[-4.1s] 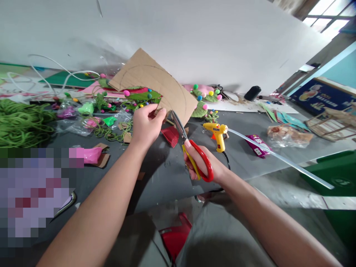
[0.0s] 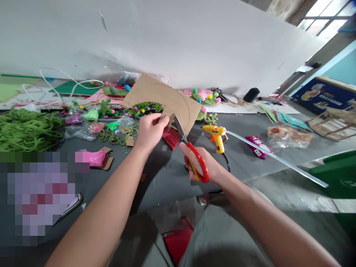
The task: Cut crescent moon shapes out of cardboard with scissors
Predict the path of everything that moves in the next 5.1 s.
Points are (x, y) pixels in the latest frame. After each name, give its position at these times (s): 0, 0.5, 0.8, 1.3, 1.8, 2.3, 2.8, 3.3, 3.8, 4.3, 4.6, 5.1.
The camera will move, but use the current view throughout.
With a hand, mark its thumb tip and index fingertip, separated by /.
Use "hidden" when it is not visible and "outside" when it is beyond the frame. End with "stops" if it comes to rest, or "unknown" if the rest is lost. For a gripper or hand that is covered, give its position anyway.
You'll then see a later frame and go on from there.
brown cardboard sheet with pencil curve: (161, 96) (160, 98) (159, 98) (159, 100) (159, 99) (159, 98) (159, 98) (158, 96) (135, 89) (136, 98) (138, 100) (142, 104)
red and yellow handled scissors: (189, 149) (189, 151) (189, 151) (188, 152) (189, 151) (189, 151) (189, 151) (189, 150) (191, 151) (187, 145) (185, 140) (188, 138)
left hand: (170, 119)/(165, 127) (169, 116)/(165, 126) (168, 116)/(166, 126) (167, 115)/(165, 126) (168, 115)/(165, 126) (168, 116)/(167, 127) (169, 115)/(166, 127) (168, 114)/(166, 126) (148, 105)/(149, 111) (161, 107)/(156, 109) (168, 109)/(161, 111) (173, 112)/(167, 115)
right hand: (178, 143)/(190, 164) (179, 147)/(189, 167) (177, 148)/(190, 166) (177, 149)/(190, 166) (179, 147)/(190, 167) (179, 149)/(191, 168) (177, 151)/(193, 166) (175, 150)/(192, 165) (181, 146)/(186, 165) (180, 138)/(178, 156) (177, 137)/(176, 152) (181, 131)/(178, 149)

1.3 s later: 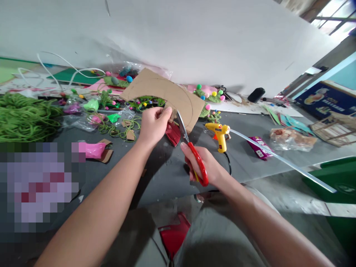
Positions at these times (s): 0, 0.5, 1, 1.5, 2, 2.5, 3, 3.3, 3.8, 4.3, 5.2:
brown cardboard sheet with pencil curve: (163, 92) (163, 91) (163, 90) (163, 90) (162, 88) (138, 79) (139, 89) (141, 91) (145, 95) (146, 97) (146, 101)
red and yellow handled scissors: (191, 148) (192, 148) (192, 148) (192, 147) (191, 147) (194, 148) (190, 141) (188, 136) (191, 135) stops
left hand: (171, 109)/(168, 121) (172, 109)/(168, 121) (172, 110)/(169, 121) (172, 109)/(169, 122) (172, 108)/(169, 121) (151, 97)/(151, 104) (165, 100)/(159, 102) (173, 102)/(165, 105) (178, 106)/(171, 109) stops
right hand: (179, 145)/(191, 163) (182, 142)/(191, 164) (181, 145)/(192, 165) (179, 147)/(195, 163) (177, 146)/(194, 163) (184, 142)/(187, 162) (184, 133)/(179, 152) (180, 132)/(178, 148) (184, 126)/(180, 145) (185, 123)/(180, 144) (181, 126)/(189, 148)

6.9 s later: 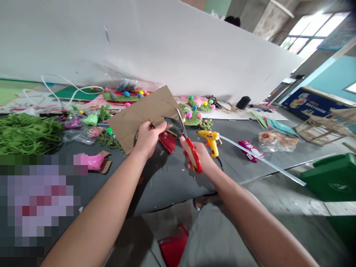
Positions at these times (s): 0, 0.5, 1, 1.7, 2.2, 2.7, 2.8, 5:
red and yellow handled scissors: (187, 142) (192, 144) (192, 146) (191, 146) (190, 146) (191, 146) (191, 146) (175, 154)
right hand: (178, 138)/(188, 156) (184, 141)/(189, 157) (182, 143)/(188, 158) (182, 141)/(186, 158) (180, 144)/(186, 158) (182, 143)/(188, 159) (182, 143)/(190, 160) (168, 148)/(167, 168)

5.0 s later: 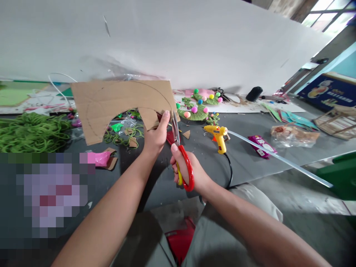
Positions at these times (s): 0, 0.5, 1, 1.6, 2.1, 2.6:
brown cardboard sheet with pencil curve: hidden (126, 101) (133, 103) (136, 105) (137, 105) (139, 105)
red and yellow handled scissors: (180, 151) (182, 150) (182, 149) (184, 147) (185, 148) (187, 145)
right hand: (172, 145)/(172, 165) (171, 144)/(176, 163) (172, 144)/(181, 165) (174, 141)/(179, 162) (174, 142)/(182, 164) (176, 141)/(181, 159)

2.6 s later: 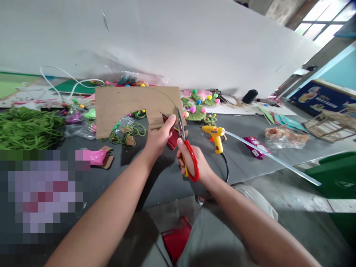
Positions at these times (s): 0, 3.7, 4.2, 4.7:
red and yellow handled scissors: (185, 145) (190, 142) (190, 143) (193, 141)
right hand: (175, 140)/(179, 159) (180, 138)/(188, 158) (178, 139)/(192, 157) (182, 140)/(189, 156)

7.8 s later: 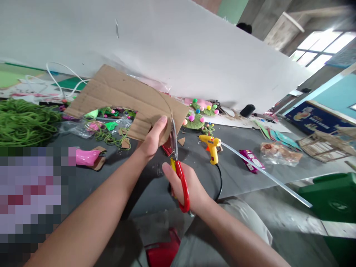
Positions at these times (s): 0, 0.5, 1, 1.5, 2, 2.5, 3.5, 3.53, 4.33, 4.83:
brown cardboard sheet with pencil curve: (129, 99) (132, 101) (131, 102) (131, 103) (128, 99) (140, 103) (143, 106) stops
red and yellow handled scissors: (177, 164) (179, 160) (180, 160) (179, 159) (180, 161) (184, 153) (184, 152) (184, 152) (185, 153) (185, 156)
left hand: (169, 115)/(178, 122) (171, 118)/(178, 123) (172, 119)/(179, 122) (171, 118)/(178, 120) (164, 112)/(171, 116) (174, 121)/(180, 133) (177, 122)/(184, 129) (177, 122)/(184, 130) (175, 123)/(181, 127) (177, 122)/(179, 132)
right hand: (164, 163)/(174, 180) (169, 158)/(174, 175) (168, 156)/(176, 179) (168, 155)/(177, 175) (174, 156)/(169, 176) (174, 150)/(175, 167) (172, 149)/(179, 168) (173, 149)/(179, 168) (179, 145)/(176, 167) (175, 151)/(177, 170)

